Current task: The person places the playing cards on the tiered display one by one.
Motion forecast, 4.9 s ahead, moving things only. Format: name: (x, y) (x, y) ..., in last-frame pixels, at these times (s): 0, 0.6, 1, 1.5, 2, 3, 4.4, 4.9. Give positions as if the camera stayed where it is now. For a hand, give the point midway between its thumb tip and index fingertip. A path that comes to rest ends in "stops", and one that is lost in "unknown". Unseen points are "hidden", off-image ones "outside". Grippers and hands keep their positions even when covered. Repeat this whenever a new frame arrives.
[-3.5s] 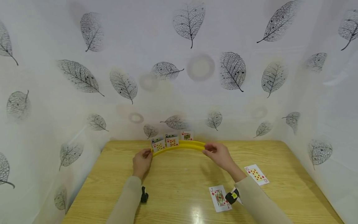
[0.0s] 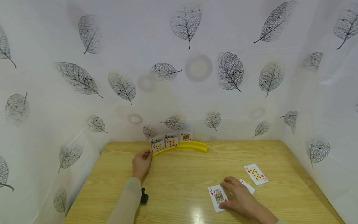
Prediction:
jack of diamonds card: (219, 198) (219, 198) (219, 198) (220, 198) (217, 196) (214, 189) (202, 161) (197, 152)
right hand: (220, 196) (220, 197) (220, 198) (219, 196) (216, 192) (214, 181) (205, 158) (201, 151)

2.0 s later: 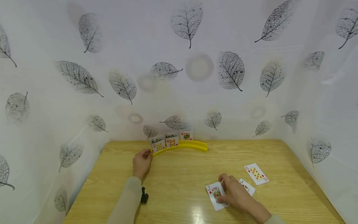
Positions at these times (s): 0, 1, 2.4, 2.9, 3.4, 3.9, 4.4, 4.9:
jack of diamonds card: (218, 195) (214, 189) (203, 160) (197, 152) (193, 147) (191, 145) (190, 143) (188, 141)
right hand: (216, 192) (214, 181) (206, 157) (201, 150) (197, 147) (195, 144) (193, 142) (191, 139)

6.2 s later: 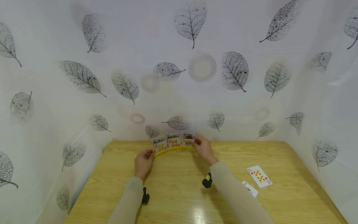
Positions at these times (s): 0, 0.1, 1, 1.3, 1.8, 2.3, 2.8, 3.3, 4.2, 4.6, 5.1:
jack of clubs card: (249, 190) (249, 190) (249, 190) (249, 190) (249, 190) (249, 190) (249, 190) (249, 190) (249, 190) (249, 190) (253, 201)
right hand: (192, 142) (192, 142) (193, 143) (197, 143) (202, 146) (216, 158) (232, 169) (244, 178) (251, 191) (250, 197) (250, 196)

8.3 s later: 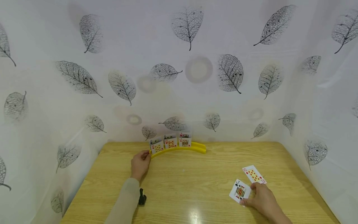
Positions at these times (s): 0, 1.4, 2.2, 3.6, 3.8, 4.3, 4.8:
jack of clubs card: (240, 192) (229, 180) (219, 160) (207, 141) (205, 139) (201, 138) (200, 139)
right hand: (245, 196) (234, 179) (224, 159) (212, 140) (210, 139) (205, 139) (205, 140)

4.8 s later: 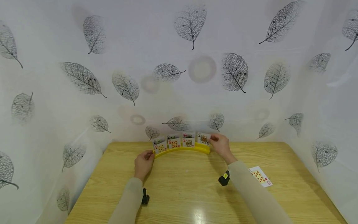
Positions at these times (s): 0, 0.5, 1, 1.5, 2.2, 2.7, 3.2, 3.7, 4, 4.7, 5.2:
right hand: (208, 140) (207, 140) (208, 140) (221, 144) (244, 159) (255, 165) (257, 170) stops

